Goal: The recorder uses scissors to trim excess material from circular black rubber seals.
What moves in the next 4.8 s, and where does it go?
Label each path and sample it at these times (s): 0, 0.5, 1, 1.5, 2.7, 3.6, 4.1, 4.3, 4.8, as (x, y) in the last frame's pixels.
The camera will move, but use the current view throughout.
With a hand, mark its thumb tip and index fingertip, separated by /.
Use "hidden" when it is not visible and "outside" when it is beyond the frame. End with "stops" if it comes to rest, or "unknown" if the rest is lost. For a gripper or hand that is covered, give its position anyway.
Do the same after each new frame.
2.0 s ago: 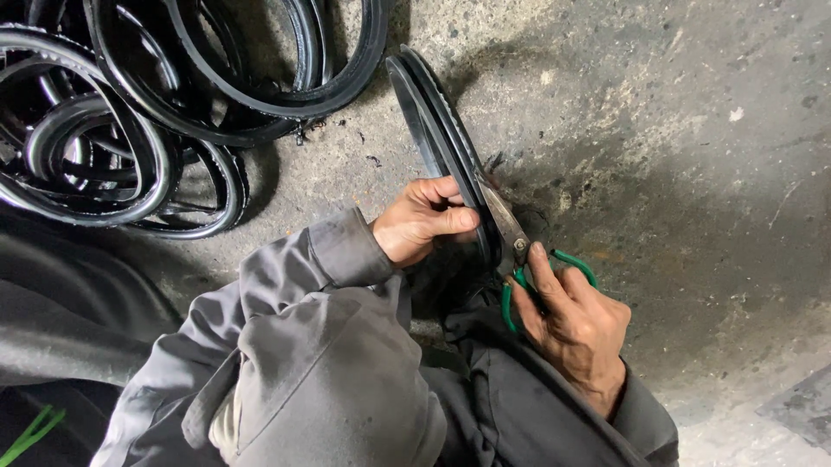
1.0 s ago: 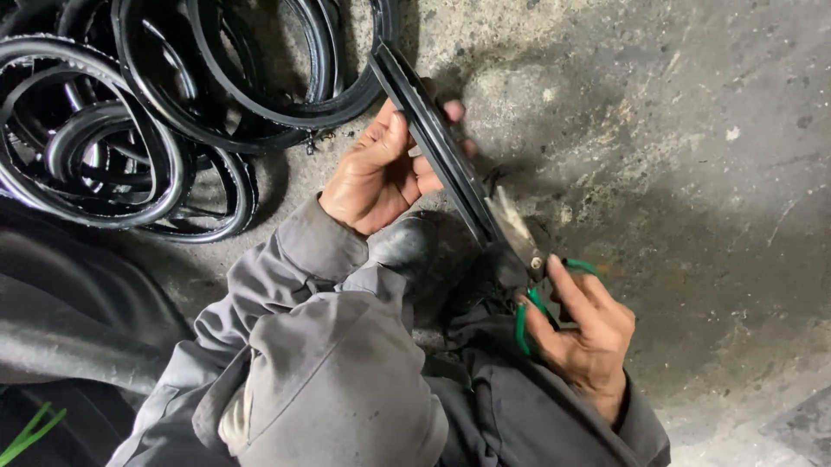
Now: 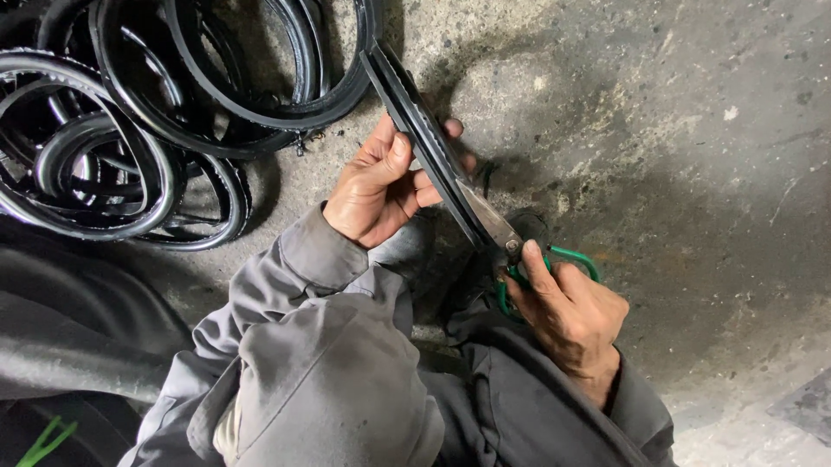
black rubber ring seal: (427, 149) (431, 150) (436, 153) (442, 156) (408, 137) (427, 148) (420, 145) (420, 156) (418, 135)
left hand: (399, 142)/(427, 110) (411, 152)/(434, 124) (424, 165)/(443, 136) (439, 178)/(456, 154) (386, 146)/(399, 83) (394, 153)/(413, 115) (381, 137)/(405, 108) (394, 151)/(431, 114) (403, 150)/(426, 120)
right hand: (512, 276)/(526, 241) (511, 279)/(530, 237) (514, 280)/(530, 239) (518, 280)/(534, 240) (506, 284)/(525, 242) (500, 268)/(527, 230) (493, 275)/(515, 237) (495, 278)/(512, 241) (506, 272)/(528, 234)

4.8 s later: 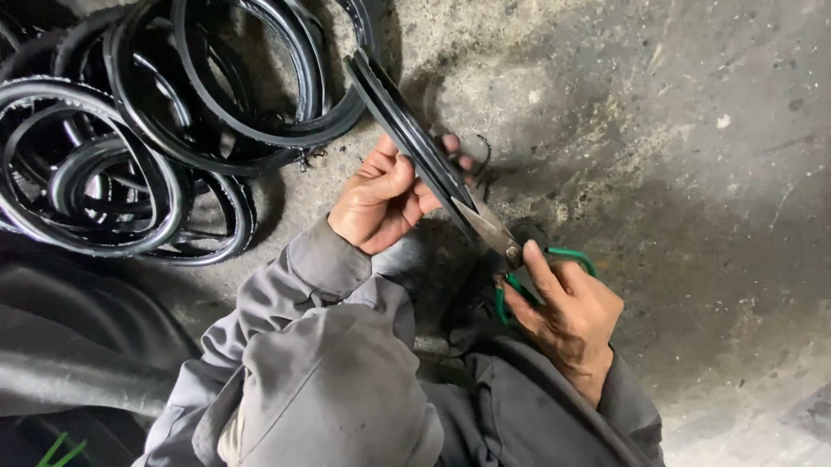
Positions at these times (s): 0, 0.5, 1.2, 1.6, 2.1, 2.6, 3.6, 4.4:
black rubber ring seal: (415, 149) (420, 146) (424, 144) (431, 147) (439, 153) (446, 155) (432, 164) (426, 156)
left hand: (402, 164)/(423, 135) (416, 171)/(435, 135) (433, 174)/(450, 139) (446, 185)/(464, 150) (465, 205)/(476, 175) (472, 218)/(481, 193) (417, 165)/(449, 134) (420, 171)/(448, 140)

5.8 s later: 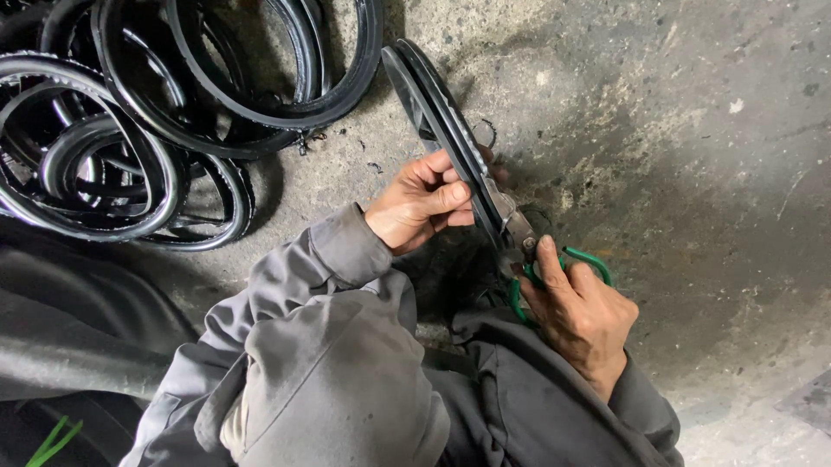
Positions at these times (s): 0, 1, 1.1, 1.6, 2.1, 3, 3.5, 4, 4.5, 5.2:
green-handled scissors: (527, 243) (528, 238) (528, 239) (526, 242) (524, 251) (522, 247) (524, 248) (522, 242) (567, 224) (520, 240)
black rubber ring seal: (444, 145) (454, 151) (455, 151) (456, 153) (420, 142) (429, 147) stops
left hand: (463, 188)/(486, 157) (481, 215)/(496, 193) (482, 218)/(498, 196) (471, 220)/(487, 197) (415, 154)/(441, 122) (430, 166)/(451, 135) (442, 172)/(463, 134) (449, 176)/(470, 140) (449, 186)/(473, 145) (448, 185)/(473, 149)
right hand: (525, 280)/(542, 237) (523, 276)/(540, 233) (523, 276)/(540, 234) (523, 277)/(538, 233) (526, 285)/(538, 245) (517, 278)/(535, 239) (519, 280)/(540, 241) (519, 276)/(537, 234) (537, 255)/(574, 217) (519, 275)/(534, 232)

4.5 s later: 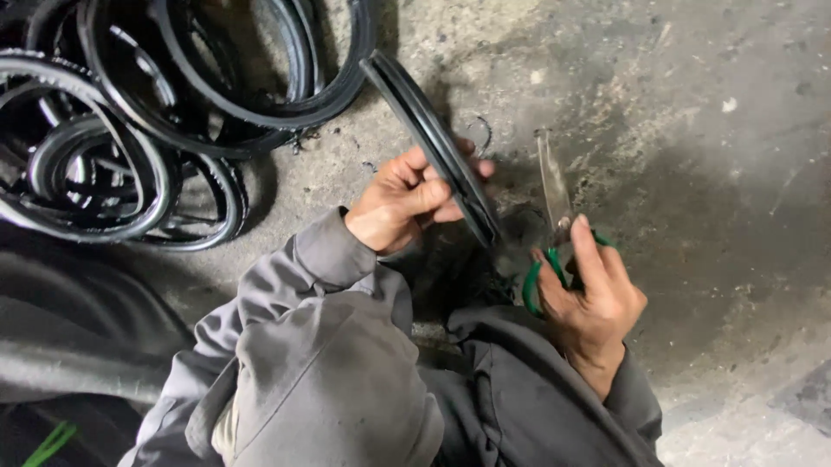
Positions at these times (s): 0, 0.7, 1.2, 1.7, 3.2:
green-handled scissors: (562, 224) (516, 241) (525, 238) (540, 228) (536, 219)
black rubber ring seal: (431, 148) (430, 152) (438, 159) (369, 164) (349, 171)
left hand: (445, 188)/(469, 148) (444, 187)/(468, 152) (448, 194)/(465, 170) (316, 187)/(349, 140) (294, 167)/(337, 157)
right hand: (533, 255)/(568, 218) (516, 275)/(530, 232) (517, 269)/(540, 224) (528, 263)/(554, 220) (523, 253)/(550, 210)

